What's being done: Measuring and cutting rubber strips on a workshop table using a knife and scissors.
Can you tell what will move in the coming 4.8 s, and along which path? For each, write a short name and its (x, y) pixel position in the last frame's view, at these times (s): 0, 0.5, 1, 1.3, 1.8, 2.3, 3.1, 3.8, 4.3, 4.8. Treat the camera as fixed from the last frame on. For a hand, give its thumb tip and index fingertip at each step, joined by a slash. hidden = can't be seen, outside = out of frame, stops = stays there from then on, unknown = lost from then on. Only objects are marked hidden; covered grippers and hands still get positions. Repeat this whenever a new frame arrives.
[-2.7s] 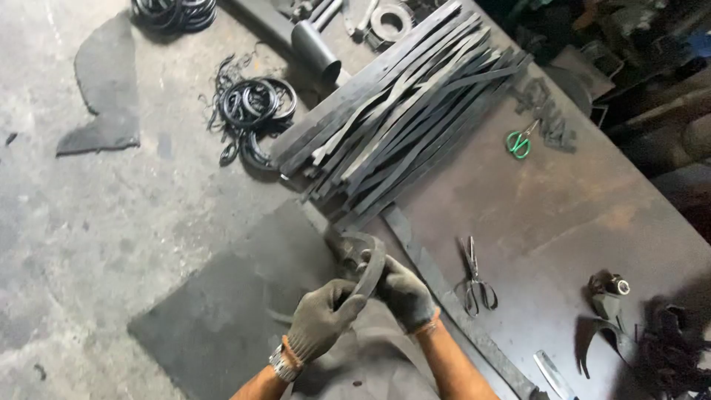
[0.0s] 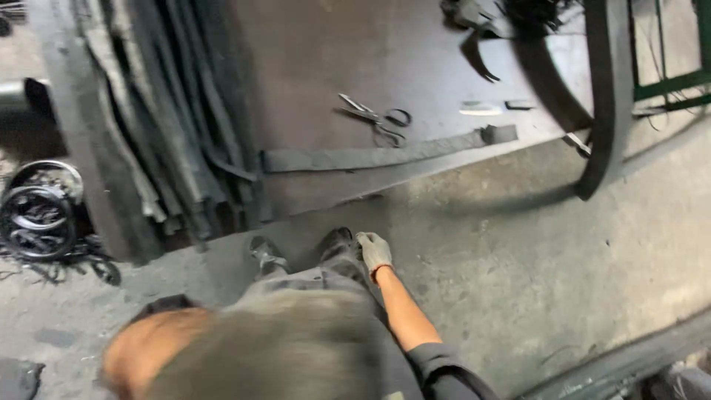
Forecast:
wide rubber strip with a bump: (389, 157) (389, 157) (389, 157) (389, 157) (405, 188) (405, 167) (391, 151) (379, 150) (390, 152) (388, 146)
round tape measure: (409, 26) (409, 26) (409, 26) (409, 26) (409, 26) (409, 26) (409, 26) (414, 18) (438, 2) (409, 146)
left hand: (289, 394)/(279, 376) (357, 194)/(349, 196) (361, 190)/(349, 192) (367, 192)/(353, 170) (377, 212)/(380, 196) (381, 187)/(385, 175) (383, 158)/(372, 153) (355, 155)/(342, 151) (343, 148)/(333, 154) (403, 136)/(406, 148)
right hand: (359, 232)/(360, 233) (403, 266)/(403, 266) (419, 250)/(417, 257) (414, 247)/(415, 250) (446, 211)/(446, 213) (479, 183)/(482, 152) (472, 155)/(476, 141) (404, 21)/(418, 25) (422, 18)/outside (409, 155)/(403, 130)

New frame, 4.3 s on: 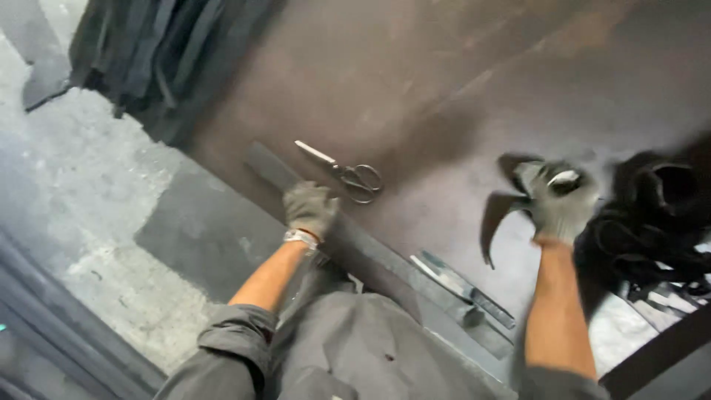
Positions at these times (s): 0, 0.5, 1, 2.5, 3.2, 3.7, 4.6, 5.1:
black-handled metal scissors: (341, 171) (341, 171) (341, 171) (341, 171) (341, 171) (341, 171) (351, 160) (365, 155)
round tape measure: (563, 180) (379, 274) (359, 273) (439, 299) (442, 290) (440, 277) (499, 222) (499, 222)
left hand: (340, 203)/(330, 197) (386, 260)/(385, 266) (362, 284)/(362, 269) (243, 155)/(242, 147) (376, 271)/(369, 267) (386, 254)/(373, 256) stops
right hand: (531, 175)/(564, 169) (372, 280)/(392, 255) (370, 257)/(376, 249) (432, 284)/(446, 287) (430, 283)/(442, 284) (426, 267)/(435, 271) (372, 188)/(382, 176) (392, 172)/(399, 171)

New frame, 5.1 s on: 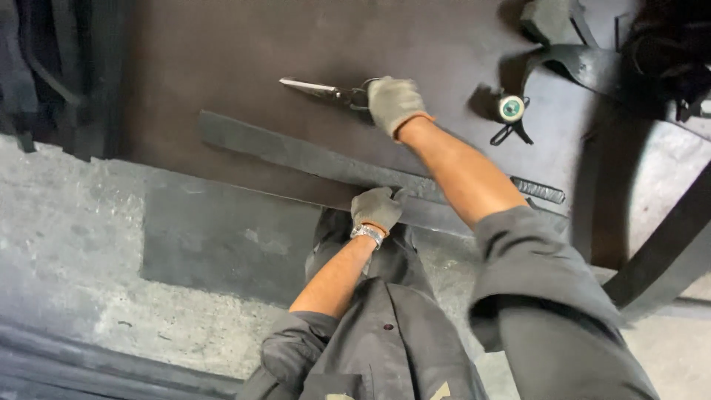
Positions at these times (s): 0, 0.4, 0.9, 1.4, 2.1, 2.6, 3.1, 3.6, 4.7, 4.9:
wide rubber strip with a bump: (378, 176) (397, 177) (404, 176) (405, 178) (401, 179) (400, 183) (394, 183) (468, 207) (336, 148) (337, 127)
flat wide rubber strip piece: hidden hidden hidden hidden hidden hidden hidden (284, 128) (329, 62) (329, 62)
black-handled metal scissors: (342, 94) (441, 203) (421, 248) (407, 232) (400, 210) (402, 207) (385, 208) (419, 232) (451, 242) (454, 233)
left hand: (405, 191)/(390, 199) (396, 201)/(398, 179) (408, 197)/(408, 175) (411, 203)/(414, 176) (410, 207)/(410, 177) (409, 204)/(411, 182) (395, 204)/(399, 181) (374, 132)/(374, 122) (279, 135)/(267, 138) (296, 139)/(291, 137)
right hand: (380, 104)/(387, 99) (440, 238)/(444, 219) (406, 272)/(407, 267) (404, 245)/(396, 241) (394, 224)/(395, 227) (393, 216)/(395, 219) (382, 225)/(385, 229) (411, 247)/(410, 252) (443, 254)/(447, 254) (444, 250)/(458, 252)

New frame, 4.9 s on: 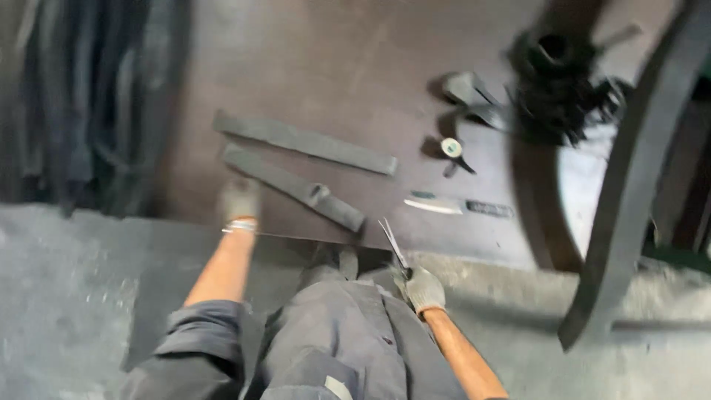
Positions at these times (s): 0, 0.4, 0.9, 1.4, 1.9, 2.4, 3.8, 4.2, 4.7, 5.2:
wide rubber strip with a bump: (294, 187) (294, 187) (262, 174) (269, 168) (278, 170) (281, 170) (277, 170) (271, 169) (269, 170) (264, 175)
black-handled metal scissors: (401, 261) (404, 235) (380, 214) (351, 218) (340, 214) (334, 214) (335, 212) (339, 212) (343, 215) (343, 219)
left hand: (256, 187)/(251, 188) (357, 222)/(356, 234) (311, 206)/(305, 221) (309, 205)/(314, 203) (311, 207)/(314, 206) (313, 207)/(317, 207) (300, 208)/(314, 206) (301, 193)/(313, 207) (299, 195)/(307, 207) (293, 204)/(302, 211)
right hand: (394, 277)/(408, 280) (404, 250)/(427, 248) (377, 232)/(404, 230) (346, 234)/(371, 236) (331, 229)/(358, 227) (327, 229)/(354, 230) (332, 229)/(354, 223) (340, 230)/(356, 226) stops

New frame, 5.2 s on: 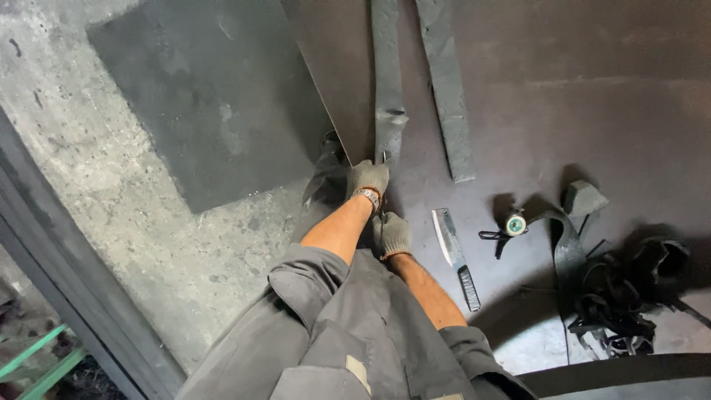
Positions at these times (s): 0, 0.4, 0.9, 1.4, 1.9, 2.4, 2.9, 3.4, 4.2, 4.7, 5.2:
wide rubber strip with a bump: (388, 93) (391, 90) (397, 96) (393, 108) (389, 112) (386, 115) (395, 107) (401, 125) (394, 135) (391, 137) (390, 131)
black-handled metal scissors: (383, 204) (381, 204) (395, 184) (394, 186) (387, 195) (389, 199) (394, 194) (401, 197) (391, 193) (388, 198) (388, 189)
left hand: (387, 162)/(377, 167) (382, 163)/(377, 165) (387, 169)/(386, 170) (396, 161)/(387, 171) (396, 151)/(380, 163) (393, 152)/(379, 164) (385, 151)/(377, 161) (393, 163)/(391, 171) (400, 155)/(383, 164) (397, 156)/(379, 162) (383, 157)/(380, 160)
right hand: (375, 215)/(382, 222) (374, 212)/(381, 219) (384, 199)/(387, 211) (384, 201)/(389, 210) (377, 209)/(386, 214) (377, 210)/(386, 214) (383, 214)/(381, 224) (389, 220)/(387, 220) (382, 210)/(387, 214) (379, 210)/(387, 217) (378, 205)/(378, 208)

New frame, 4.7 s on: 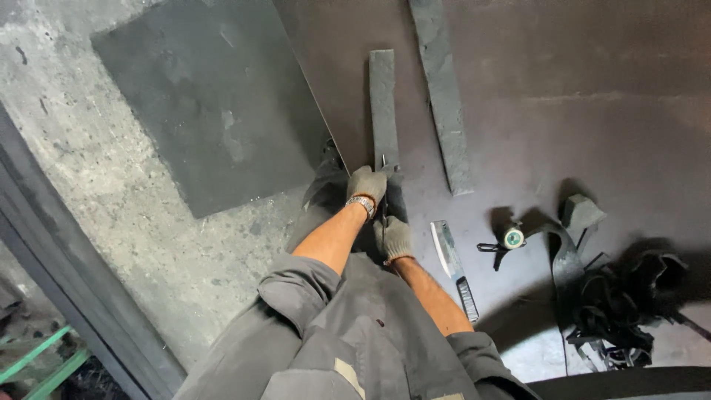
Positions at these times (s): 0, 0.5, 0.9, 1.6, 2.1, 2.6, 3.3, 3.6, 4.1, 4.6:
wide rubber strip with a bump: (386, 147) (384, 141) (387, 144) (385, 148) (385, 145) (384, 146) (383, 150) (383, 133) (396, 160) (402, 171)
black-handled metal scissors: (384, 207) (384, 197) (387, 190) (388, 186) (386, 182) (384, 188) (385, 195) (386, 176) (399, 173) (398, 184)
left hand: (391, 165)/(374, 172) (377, 166)/(375, 170) (382, 165)/(383, 175) (378, 160)/(368, 142) (379, 156)/(370, 142) (387, 142)/(379, 156) (383, 144)/(374, 153) (379, 143)/(369, 153) (386, 161)/(388, 150) (398, 147)/(391, 156)
right hand: (375, 219)/(384, 225) (373, 213)/(374, 216) (378, 207)/(383, 209) (375, 198)/(378, 212) (380, 199)/(385, 210) (377, 202)/(381, 212) (376, 200)/(388, 207) (376, 199)/(389, 206) (388, 186)/(390, 201) (386, 200)/(396, 211)

